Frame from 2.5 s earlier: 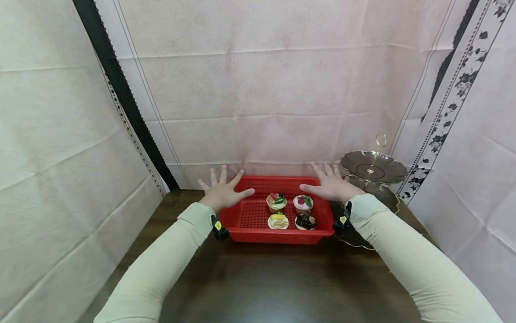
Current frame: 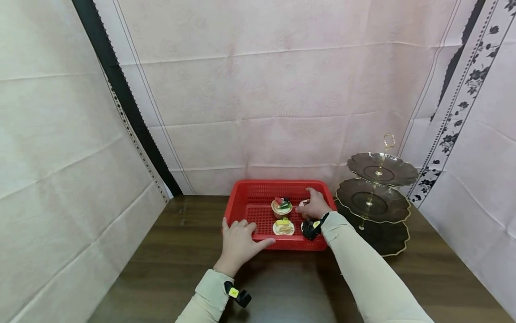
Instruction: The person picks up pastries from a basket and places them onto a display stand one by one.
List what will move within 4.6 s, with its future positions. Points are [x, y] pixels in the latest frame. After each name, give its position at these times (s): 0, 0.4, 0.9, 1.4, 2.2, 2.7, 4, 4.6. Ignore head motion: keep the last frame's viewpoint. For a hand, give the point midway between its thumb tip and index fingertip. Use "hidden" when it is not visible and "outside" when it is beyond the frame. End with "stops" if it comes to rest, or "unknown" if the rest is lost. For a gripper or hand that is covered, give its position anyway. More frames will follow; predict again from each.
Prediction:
white-frosted cupcake with pink berry and green leaf: [306, 207] [305, 207] [304, 208] [303, 208] [301, 202] [308, 197] [381, 166] [394, 169]
right hand: [300, 198] [302, 206] [301, 210] [301, 211] [298, 202] [302, 195] [371, 159] [386, 167]

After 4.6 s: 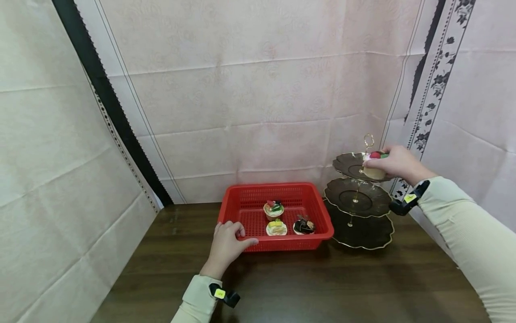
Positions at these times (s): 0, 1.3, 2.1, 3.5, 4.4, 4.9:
right hand: [368, 164] [363, 164] [363, 163] [338, 156] [294, 202] [293, 214]

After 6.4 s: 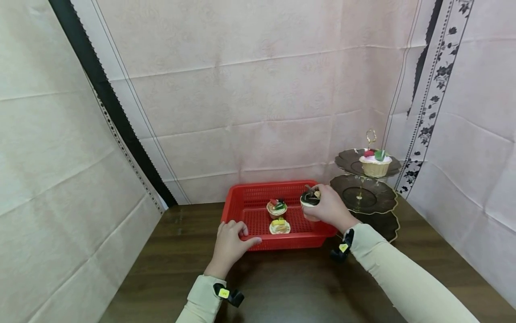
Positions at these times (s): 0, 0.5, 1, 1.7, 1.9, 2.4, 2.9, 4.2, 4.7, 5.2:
round pink cake with chocolate topping: [311, 203] [333, 197] [355, 195] [376, 194] [374, 193] [374, 191] stops
right hand: [306, 201] [328, 191] [350, 187] [371, 186] [370, 187] [369, 186] [374, 182] [297, 209] [279, 219] [270, 226]

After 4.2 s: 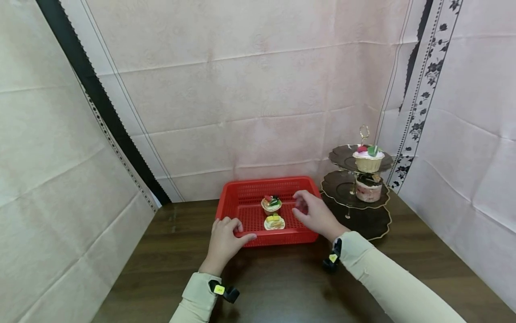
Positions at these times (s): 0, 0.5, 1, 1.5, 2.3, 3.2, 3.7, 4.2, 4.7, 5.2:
round pink cake with cream and yellow topping: [274, 223] [274, 223] [273, 223] [272, 222] [283, 211] [315, 190] [332, 187] [339, 186] [347, 188] [348, 188]
right hand: [291, 205] [273, 216] [265, 222] [266, 223] [277, 212] [310, 185] [328, 180] [335, 182] [342, 185] [345, 182]

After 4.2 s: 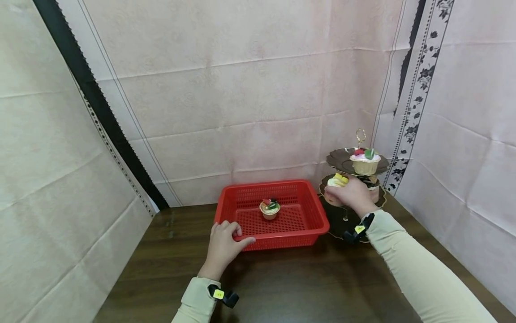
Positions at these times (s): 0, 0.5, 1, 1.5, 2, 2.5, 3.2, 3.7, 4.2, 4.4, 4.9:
round pink cake with cream and yellow topping: [336, 188] [344, 190] stops
right hand: [333, 185] [340, 188] [343, 184] [345, 183] [345, 185] [348, 188] [318, 192] [290, 196] [276, 200] [272, 202] [267, 204]

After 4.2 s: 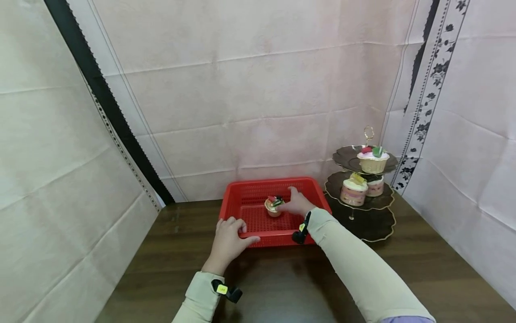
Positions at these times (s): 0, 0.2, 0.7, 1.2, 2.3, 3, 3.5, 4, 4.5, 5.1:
fruit tart with red and green topping: [274, 206] [274, 206] [273, 206] [273, 205] [286, 193] [315, 194] [347, 210] [364, 225] [370, 231] [365, 220]
right hand: [281, 197] [276, 199] [272, 201] [271, 207] [284, 195] [313, 194] [343, 211] [359, 225] [366, 230] [360, 217]

